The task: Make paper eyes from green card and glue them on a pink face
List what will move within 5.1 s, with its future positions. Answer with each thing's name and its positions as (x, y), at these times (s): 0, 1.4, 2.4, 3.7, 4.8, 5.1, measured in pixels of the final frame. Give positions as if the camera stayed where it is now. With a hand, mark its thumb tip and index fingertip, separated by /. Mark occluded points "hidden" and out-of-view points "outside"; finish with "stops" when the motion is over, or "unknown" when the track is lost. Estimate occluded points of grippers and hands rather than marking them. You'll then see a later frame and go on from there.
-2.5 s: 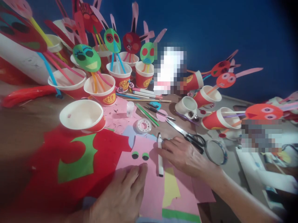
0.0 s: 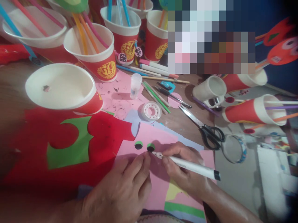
white marker with black end: (187, 165) (187, 164) (191, 160) (185, 162) (180, 162) (182, 163)
left hand: (149, 195)/(149, 170) (146, 189)/(149, 169) (145, 190)/(149, 170) (144, 174)/(150, 164) (154, 185)/(151, 164) (154, 187)/(152, 163)
right hand: (165, 155)/(166, 160) (164, 154)/(164, 159) (169, 152)/(169, 156) (164, 151)/(167, 156) (161, 151)/(162, 153) (161, 151)/(162, 154)

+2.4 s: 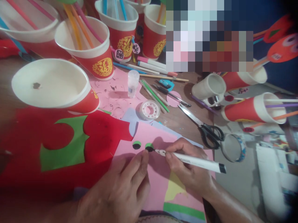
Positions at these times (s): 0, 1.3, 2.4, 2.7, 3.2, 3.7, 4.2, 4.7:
white marker with black end: (191, 160) (184, 162) (180, 163) (181, 163) (184, 162) (185, 164) (187, 162) (189, 164)
left hand: (144, 190)/(148, 171) (142, 174)/(149, 164) (152, 186)/(150, 164) (153, 188)/(151, 163) (152, 185)/(150, 163) (153, 185)/(150, 162) (153, 184)/(151, 163) (154, 187)/(151, 162)
right hand: (168, 152)/(168, 156) (163, 151)/(165, 156) (159, 151)/(160, 153) (160, 151)/(161, 154) (162, 149)/(164, 154) (164, 151)/(166, 155) (164, 148)/(166, 153) (166, 150)/(168, 155)

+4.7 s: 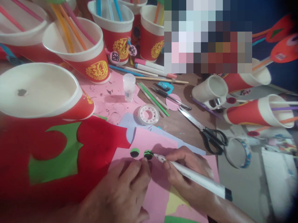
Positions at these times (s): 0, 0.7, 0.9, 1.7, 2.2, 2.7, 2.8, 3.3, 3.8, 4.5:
white marker with black end: (192, 175) (193, 184) (181, 184) (178, 185) (187, 182) (172, 173) (172, 173) (164, 175) stops
left hand: (154, 200)/(150, 171) (149, 191)/(149, 171) (152, 195)/(150, 170) (121, 201)/(129, 173) (127, 202)/(130, 171) (130, 196)/(131, 177) (129, 195)/(130, 178) (132, 190)/(130, 177) (133, 191)/(128, 180) (134, 192)/(129, 178)
right hand: (166, 159)/(169, 164) (174, 170)/(168, 162) (172, 178)/(160, 177) (170, 171)/(156, 172) (173, 177)/(162, 168) (155, 166)/(151, 163) (151, 164)/(150, 162) (143, 163)/(143, 161) (145, 163)/(143, 162) (143, 161)/(146, 161)

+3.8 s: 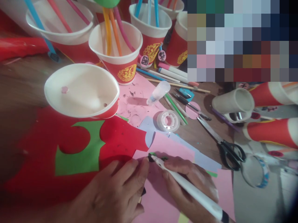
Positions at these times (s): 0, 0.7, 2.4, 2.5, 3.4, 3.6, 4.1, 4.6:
white marker with black end: (189, 187) (195, 190) (203, 189) (209, 190) hidden hidden hidden hidden
green and black paper eye: (152, 157) (152, 157) (152, 157) (152, 157) (152, 157) (152, 157) (152, 157) (172, 157)
left hand: (151, 195)/(143, 183) (152, 197)/(144, 181) (147, 198)/(143, 182) (147, 198)/(145, 180) (142, 201)/(152, 177) (141, 203)/(155, 179) (144, 202)/(155, 178) (161, 172)/(156, 166)
right hand: (165, 169)/(166, 169) (165, 168)/(169, 169) (173, 170)/(174, 170) (177, 170)/(178, 168) (198, 163)/(194, 154) (190, 170)/(186, 165) (176, 169)/(175, 166) (192, 163)/(191, 152)

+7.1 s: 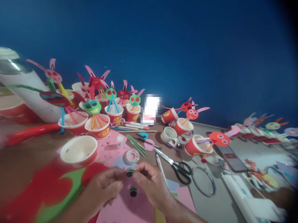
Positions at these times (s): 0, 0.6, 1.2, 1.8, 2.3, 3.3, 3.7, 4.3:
white marker with black end: (161, 167) (161, 167) (161, 167) (153, 161) (147, 131) (115, 171) (115, 164) (116, 169)
green and black paper eye: (130, 173) (143, 178) stops
short thin dark stick: hidden hidden hidden hidden (145, 134) (121, 176) (117, 176) (119, 174)
left hand: (125, 178)/(124, 179) (120, 171)/(117, 184) (119, 171)/(115, 185) (118, 170)/(114, 184) (116, 169)/(114, 184) (116, 174)/(116, 177) (114, 170)/(111, 172) (115, 172)/(112, 172)
right hand: (132, 174)/(133, 179) (148, 179)/(146, 185) (157, 167)/(159, 170) (162, 166)/(157, 161) (146, 132)/(146, 132) (127, 182)/(123, 174) (141, 169)/(133, 161) (140, 171)/(140, 176)

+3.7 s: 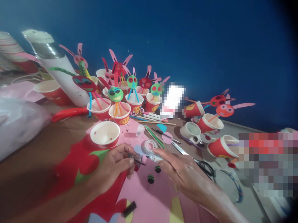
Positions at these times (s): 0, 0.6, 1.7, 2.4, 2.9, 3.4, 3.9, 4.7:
white marker with black end: (157, 159) (157, 162) (150, 165) (149, 164) (158, 155) (153, 167) (175, 141) (152, 163)
left hand: (137, 157)/(133, 157) (136, 158)/(133, 157) (140, 164)/(136, 161) (139, 161)/(135, 161) (139, 160)/(136, 161) (145, 170)/(141, 166) (139, 163)/(138, 169) (64, 166)/(63, 172)
right hand: (162, 160)/(153, 151) (160, 162)/(159, 166) (155, 165)/(157, 173) (156, 165)/(152, 165) (163, 158)/(163, 163) (151, 173)/(148, 174) (171, 143)/(174, 144) (158, 163)/(157, 164)

